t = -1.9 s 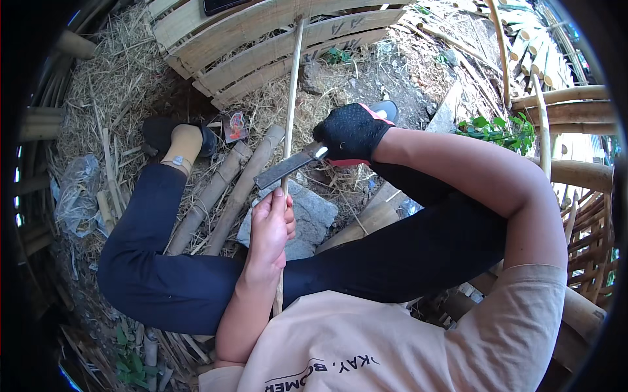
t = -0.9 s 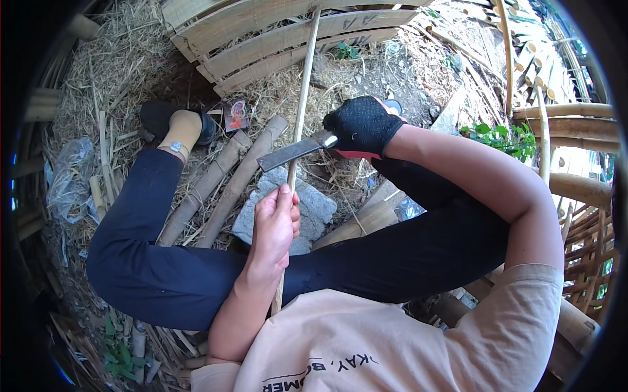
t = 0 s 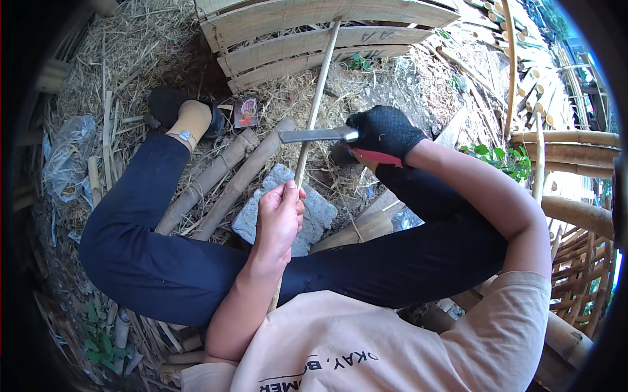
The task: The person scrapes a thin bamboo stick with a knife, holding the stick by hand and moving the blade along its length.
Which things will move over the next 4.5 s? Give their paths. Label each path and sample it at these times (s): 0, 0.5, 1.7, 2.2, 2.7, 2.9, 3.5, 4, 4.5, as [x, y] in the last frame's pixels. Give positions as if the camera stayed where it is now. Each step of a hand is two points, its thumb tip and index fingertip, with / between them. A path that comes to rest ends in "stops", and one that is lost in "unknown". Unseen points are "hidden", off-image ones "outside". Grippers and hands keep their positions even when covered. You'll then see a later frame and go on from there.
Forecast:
thin pale bamboo stick: [302, 160] [306, 148] [304, 160] [301, 167] [304, 166] stops
steel-bladed knife: [328, 134] [317, 157] [344, 103] [315, 156] [325, 150] [326, 147] [322, 143] [328, 129] [342, 106]
right hand: [350, 143]/[355, 135] [347, 154]/[346, 148] [367, 115]/[368, 113] [343, 160]/[345, 154] [356, 143]/[351, 135] [356, 143]/[353, 129] [348, 151]/[353, 141] [359, 136]/[358, 129] [369, 108]/[369, 103]

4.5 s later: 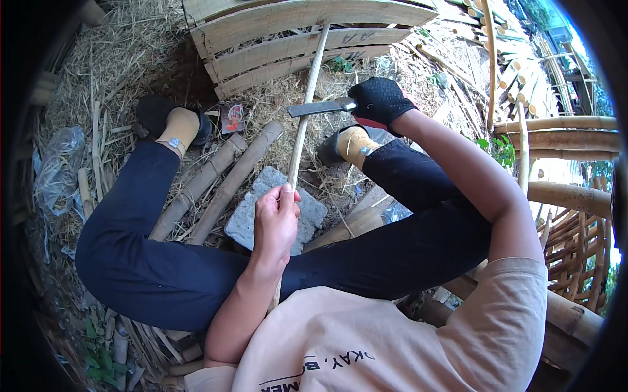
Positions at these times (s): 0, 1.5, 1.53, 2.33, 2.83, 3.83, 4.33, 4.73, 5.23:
thin pale bamboo stick: [295, 162] [273, 144] [272, 143] [267, 155] [272, 157] [273, 148] [278, 148] [275, 157] [274, 153]
steel-bladed knife: [330, 107] [281, 160] [280, 160] [307, 90] [287, 144] [317, 91] [281, 162] [287, 136] [316, 93]
left hand: [287, 185]/[299, 199] [262, 173]/[271, 187] [262, 172]/[270, 186] [256, 178]/[268, 195] [261, 175]/[272, 189] [261, 174]/[271, 191] [266, 175]/[277, 191] [265, 181]/[276, 197] [264, 181]/[275, 197]
right hand: [356, 108]/[356, 103] [307, 163]/[311, 157] [307, 162]/[310, 156] [324, 110]/[324, 108] [303, 153]/[308, 145] [333, 111]/[334, 109] [311, 167]/[312, 161] [317, 147]/[316, 144] [332, 111]/[331, 108]

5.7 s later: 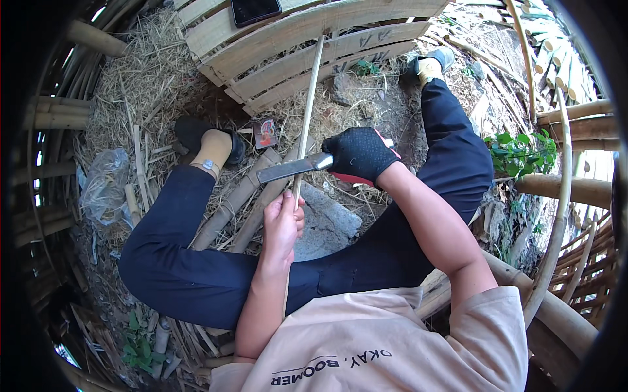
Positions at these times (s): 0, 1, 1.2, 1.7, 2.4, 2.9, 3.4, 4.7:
steel-bladed knife: [304, 166] [320, 117] [331, 104] [304, 166] [319, 131] [311, 141] [306, 170] [303, 179]
right hand: [333, 164]/[334, 158] [347, 128]/[345, 126] [351, 119]/[355, 116] [329, 167]/[331, 160] [335, 152]/[346, 141] [332, 159]/[343, 146] [332, 173]/[337, 164] [332, 180]/[333, 172]

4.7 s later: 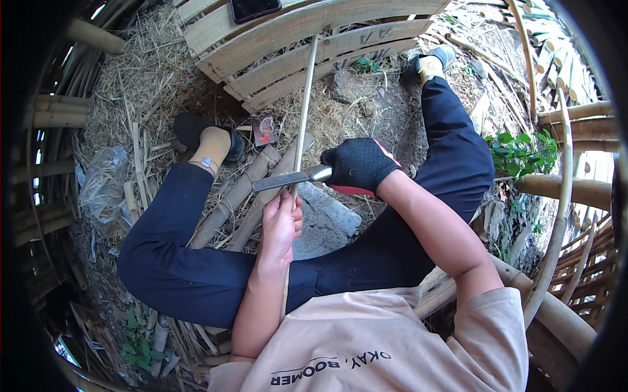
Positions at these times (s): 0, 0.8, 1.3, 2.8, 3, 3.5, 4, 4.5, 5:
thin pale bamboo stick: [297, 165] [297, 170] [290, 173] [288, 182] [289, 182] [291, 174] [292, 163] [291, 177] [293, 175]
steel-bladed knife: [302, 176] [330, 106] [305, 158] [302, 166] [303, 164] [325, 120] [297, 175] [317, 118] [311, 143]
left hand: [286, 188]/[298, 202] [285, 191]/[299, 206] [289, 198]/[295, 201] [288, 204]/[287, 194] [289, 204]/[288, 194] [292, 209]/[291, 201] stops
right hand: [331, 178]/[332, 170] [353, 121]/[353, 118] [329, 163]/[335, 154] [333, 158]/[330, 153] [333, 152]/[330, 149] [347, 131]/[351, 126] [329, 170]/[329, 166] [345, 131]/[343, 127] [335, 151]/[340, 144]

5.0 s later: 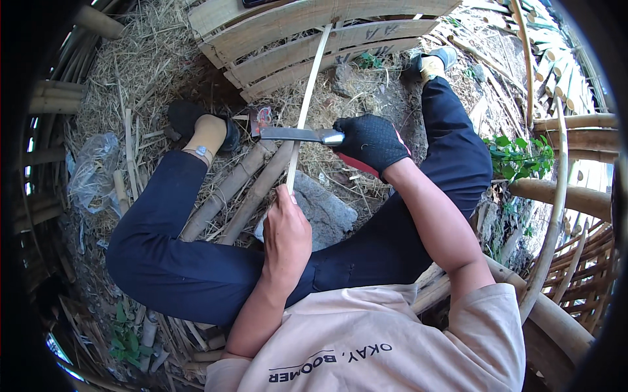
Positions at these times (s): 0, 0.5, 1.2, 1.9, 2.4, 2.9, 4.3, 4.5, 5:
steel-bladed knife: [311, 135] [303, 150] [313, 149] [310, 161] [312, 150] [330, 125] [318, 137] stops
right hand: [335, 144]/[341, 138] [339, 146]/[338, 142] [336, 154]/[340, 145] [341, 158]/[342, 150] [344, 140]/[346, 133] [350, 133]/[355, 126] [346, 133]/[344, 128] [345, 134]/[345, 129] [342, 139]/[342, 134]

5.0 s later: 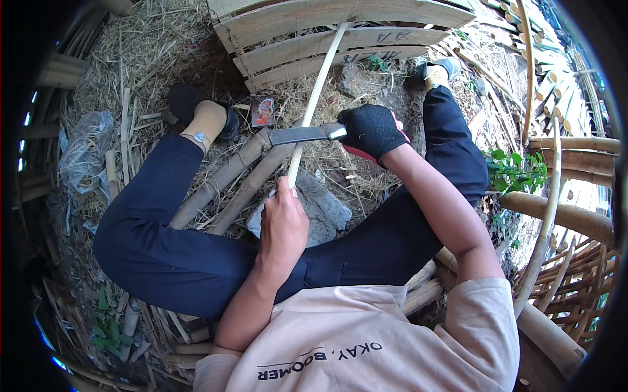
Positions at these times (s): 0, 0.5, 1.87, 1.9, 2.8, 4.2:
steel-bladed knife: [317, 133] [315, 148] [315, 141] [318, 149] [317, 145] [369, 73]
right hand: [345, 138]/[345, 133] [344, 140]/[344, 135] [349, 133]/[348, 129] [349, 133]/[348, 129] [349, 128]/[347, 124] [378, 91]/[382, 89]

